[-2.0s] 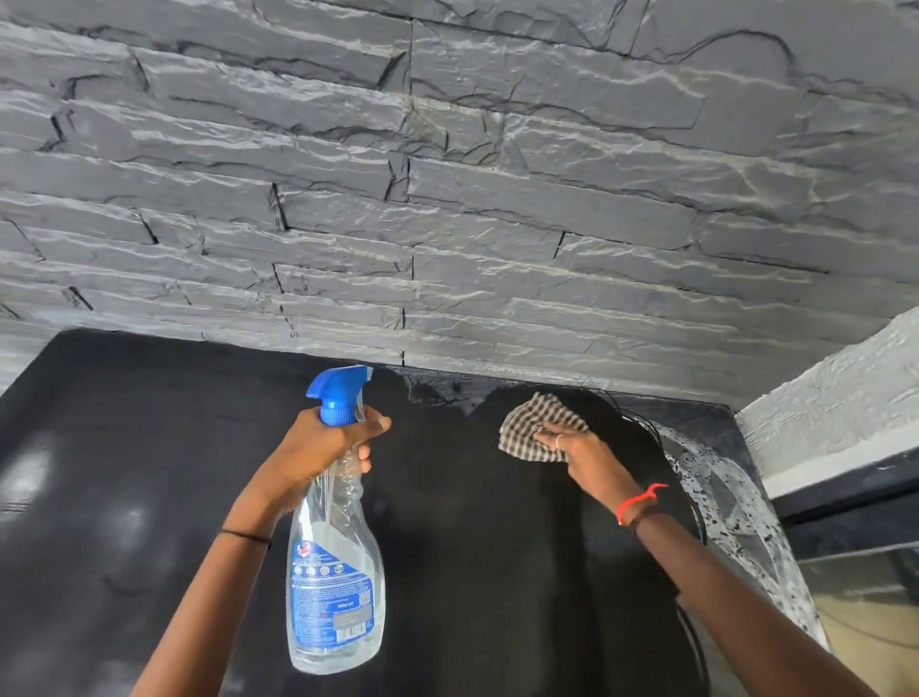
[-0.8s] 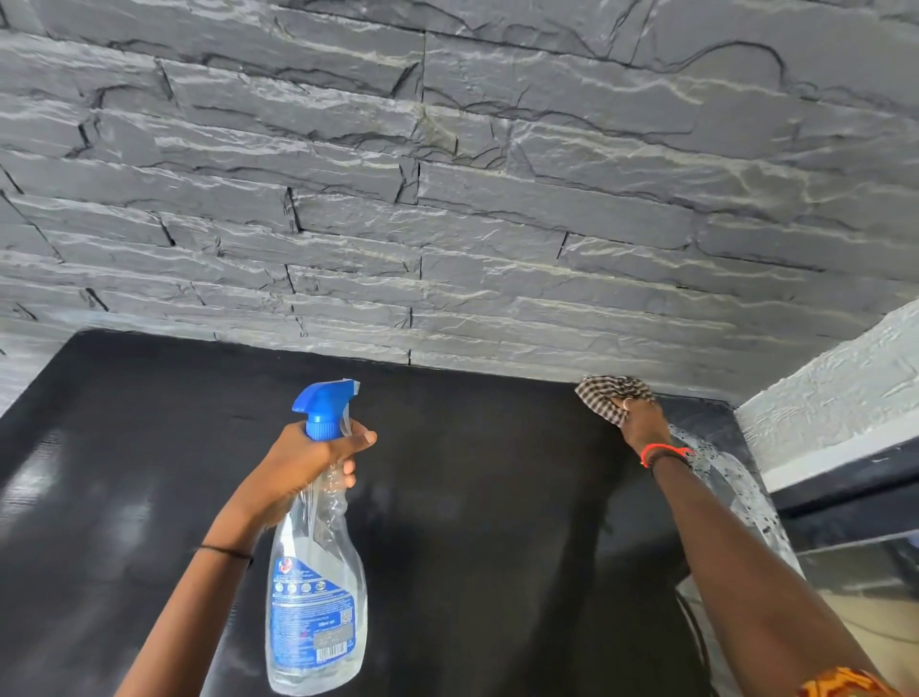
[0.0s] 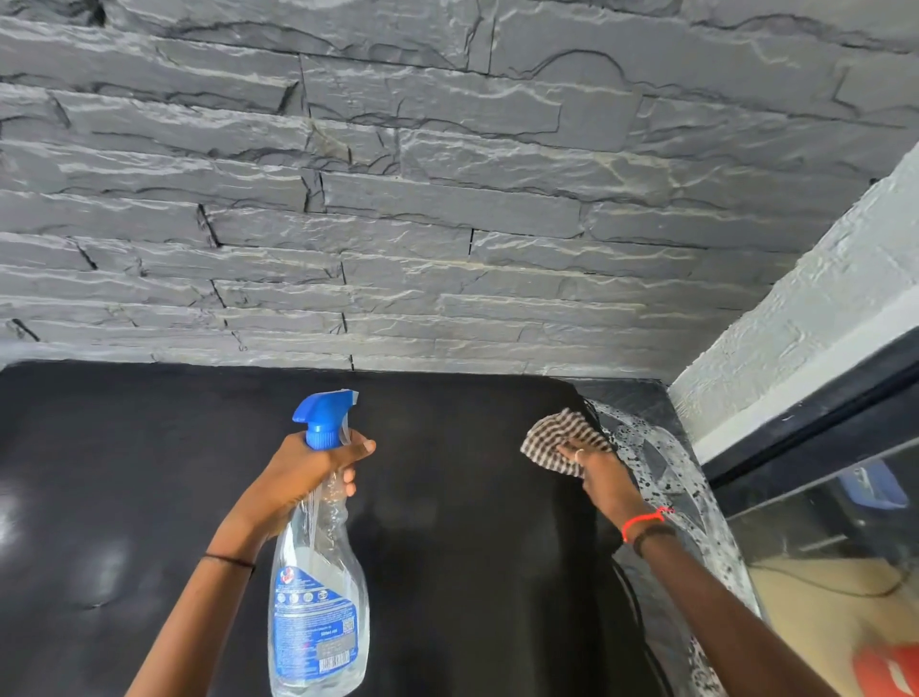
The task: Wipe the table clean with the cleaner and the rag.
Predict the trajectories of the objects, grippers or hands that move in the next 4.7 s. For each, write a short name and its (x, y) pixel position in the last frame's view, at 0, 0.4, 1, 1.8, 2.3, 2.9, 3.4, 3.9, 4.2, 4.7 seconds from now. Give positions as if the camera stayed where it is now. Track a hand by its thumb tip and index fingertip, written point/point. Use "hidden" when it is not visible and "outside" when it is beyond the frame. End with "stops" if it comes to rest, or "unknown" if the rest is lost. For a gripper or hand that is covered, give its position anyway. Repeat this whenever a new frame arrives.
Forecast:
clear spray bottle with blue nozzle: (319, 560) (345, 557) (505, 526) (590, 630) (560, 684) (500, 675) (495, 620) (508, 581) (543, 557) (563, 544)
checkered rag: (561, 441) (519, 452) (606, 543) (644, 568) (631, 555) (659, 464) (680, 514) (596, 418) (561, 407) (629, 391)
left hand: (371, 444)/(361, 451) (403, 445)/(395, 450) (583, 443)/(571, 439) (700, 553)/(681, 560) (662, 583)/(642, 578) (573, 548)/(559, 548) (567, 508)/(556, 507) (558, 481)/(547, 482) (584, 463)/(572, 462) (602, 458)/(594, 459)
right hand: (598, 474)/(560, 440) (549, 488)/(511, 448) (628, 585)/(595, 529) (617, 603)/(609, 578) (629, 579)/(615, 549) (667, 480)/(654, 476) (721, 560)/(677, 508) (611, 438)/(592, 428) (584, 427)/(554, 410) (648, 398)/(627, 382)

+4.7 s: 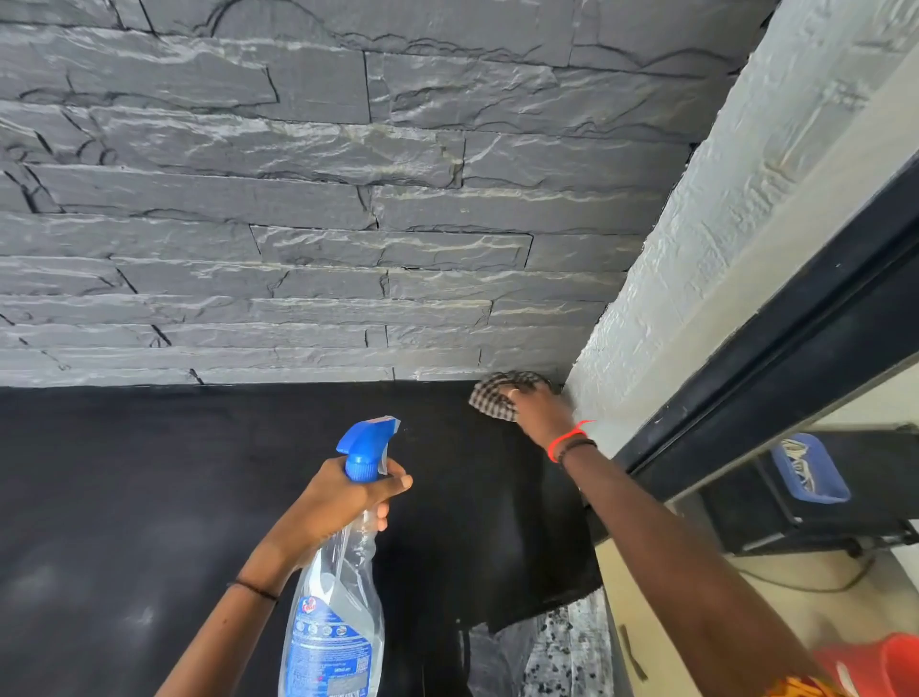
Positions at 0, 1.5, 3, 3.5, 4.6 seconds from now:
clear spray bottle with blue nozzle: (337, 586) outside outside outside outside
checkered rag: (505, 394) (415, 536) (557, 571) (559, 573) outside
left hand: (406, 480)/(400, 481) (365, 551)/(357, 551) outside outside outside
right hand: (523, 401)/(505, 384) (425, 570)/(397, 547) (601, 602)/(557, 560) (613, 599)/(556, 562) outside

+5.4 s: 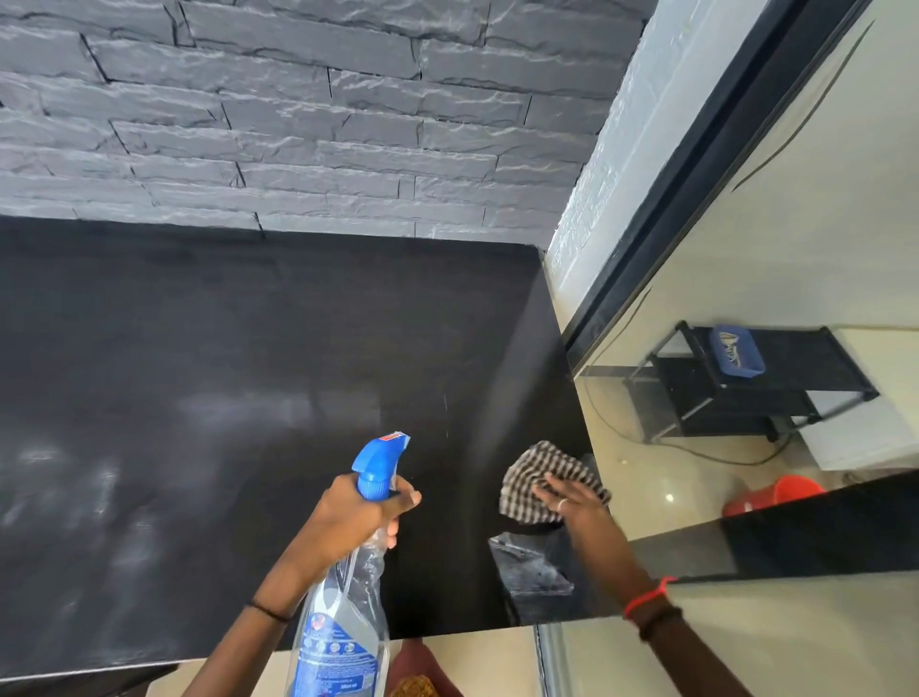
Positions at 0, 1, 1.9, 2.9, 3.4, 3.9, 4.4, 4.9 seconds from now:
clear spray bottle with blue nozzle: (347, 596) (309, 602) (319, 611) (310, 627) (290, 535) (286, 481) (251, 488) (205, 558)
checkered rag: (547, 483) (549, 501) (551, 514) (538, 549) (570, 462) (574, 447) (438, 435) (436, 440)
left hand: (414, 492)/(406, 498) (369, 485)/(361, 490) (380, 486)/(369, 494) (363, 484)/(353, 494) (335, 413)/(328, 420) (318, 367)/(310, 374) (263, 363)/(254, 372) (194, 422)/(188, 431)
right hand: (573, 510)/(536, 468) (570, 536)/(541, 482) (572, 549)/(537, 500) (552, 601)/(529, 540) (589, 490)/(563, 452) (599, 469)/(569, 433) (459, 453)/(429, 439) (462, 452)/(420, 439)

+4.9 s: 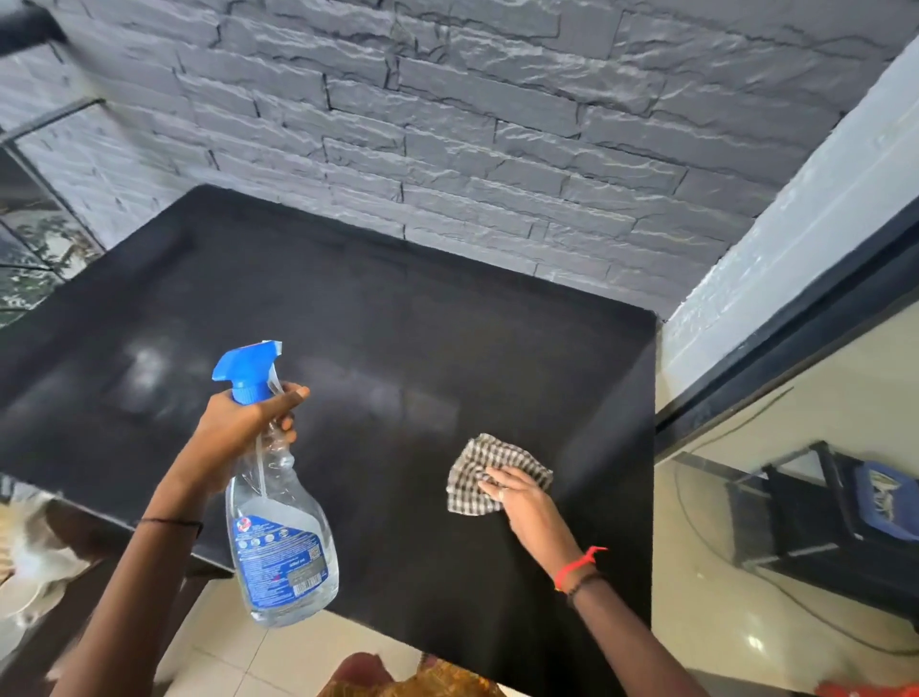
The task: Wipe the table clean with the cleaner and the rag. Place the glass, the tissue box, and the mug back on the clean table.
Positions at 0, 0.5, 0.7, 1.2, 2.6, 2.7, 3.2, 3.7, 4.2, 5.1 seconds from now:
clear spray bottle with blue nozzle: (276, 503) (209, 556) (202, 566) (166, 590) outside outside outside outside outside outside
checkered rag: (491, 474) (499, 584) (503, 588) (531, 595) outside outside outside outside outside outside
left hand: (302, 392)/(296, 396) (220, 429)/(219, 436) (213, 438)/(209, 447) (170, 464)/(164, 471) outside outside outside outside outside outside
right hand: (512, 495)/(476, 468) (529, 586)/(493, 597) (498, 585)/(480, 523) (532, 625)/(538, 578) outside outside outside outside outside outside

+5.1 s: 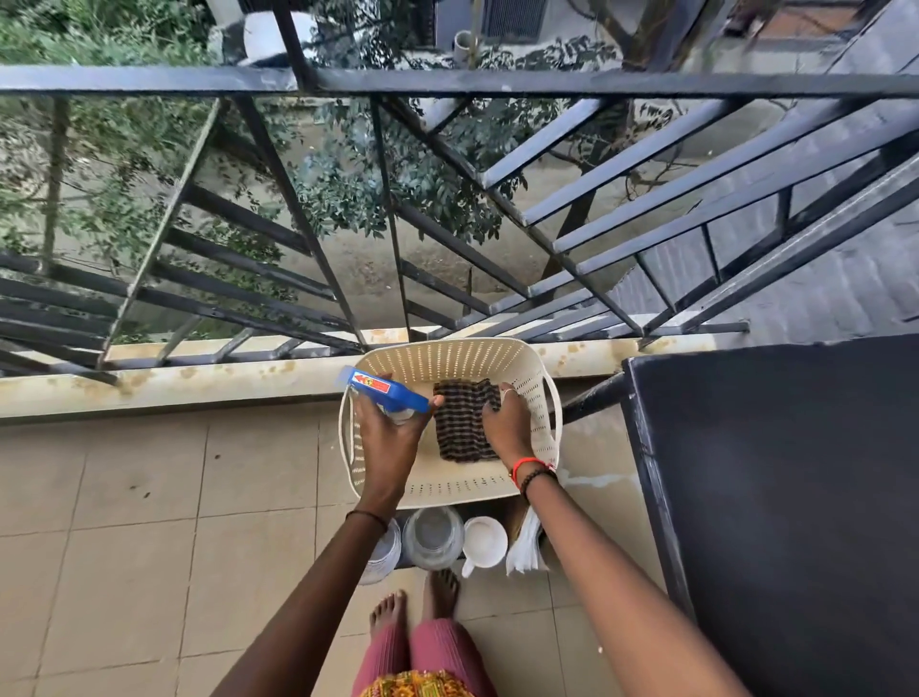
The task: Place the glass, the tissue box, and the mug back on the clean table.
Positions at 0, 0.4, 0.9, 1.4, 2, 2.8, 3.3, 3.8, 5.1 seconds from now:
clear drinking glass: (381, 550) (381, 550) (381, 550) (376, 543) (341, 566) (634, 525) outside outside outside
clear drinking glass: (432, 536) (432, 536) (432, 536) (430, 526) (428, 557) (739, 680) outside outside outside
left hand: (440, 400)/(395, 378) (405, 467)/(355, 433) (402, 593)/(346, 527) (398, 586)/(366, 518) (343, 636)/(327, 538) (646, 675)/(682, 478) outside outside outside
right hand: (490, 406)/(500, 387) (499, 459)/(509, 427) (408, 582)/(461, 513) (400, 561)/(451, 502) (395, 599)/(450, 533) outside outside outside outside

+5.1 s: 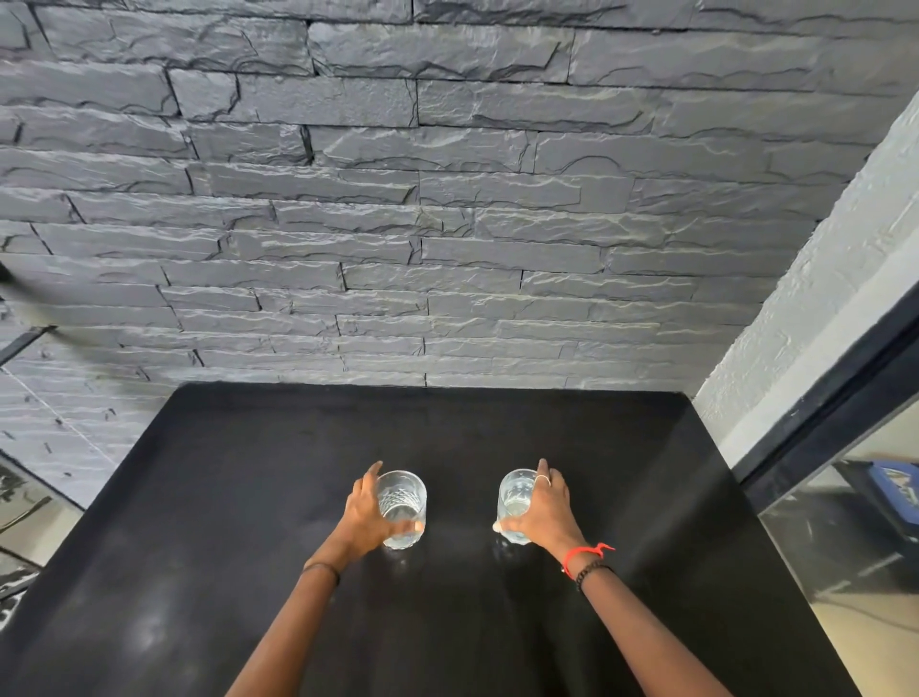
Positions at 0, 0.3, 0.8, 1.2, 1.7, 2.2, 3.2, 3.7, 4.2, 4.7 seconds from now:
left hand: (422, 526)/(379, 464) (371, 492)/(347, 473) (101, 689)/(113, 670) outside outside outside outside outside outside outside
right hand: (491, 525)/(544, 460) (462, 497)/(513, 434) (250, 622)/(266, 547) outside outside outside outside outside outside outside

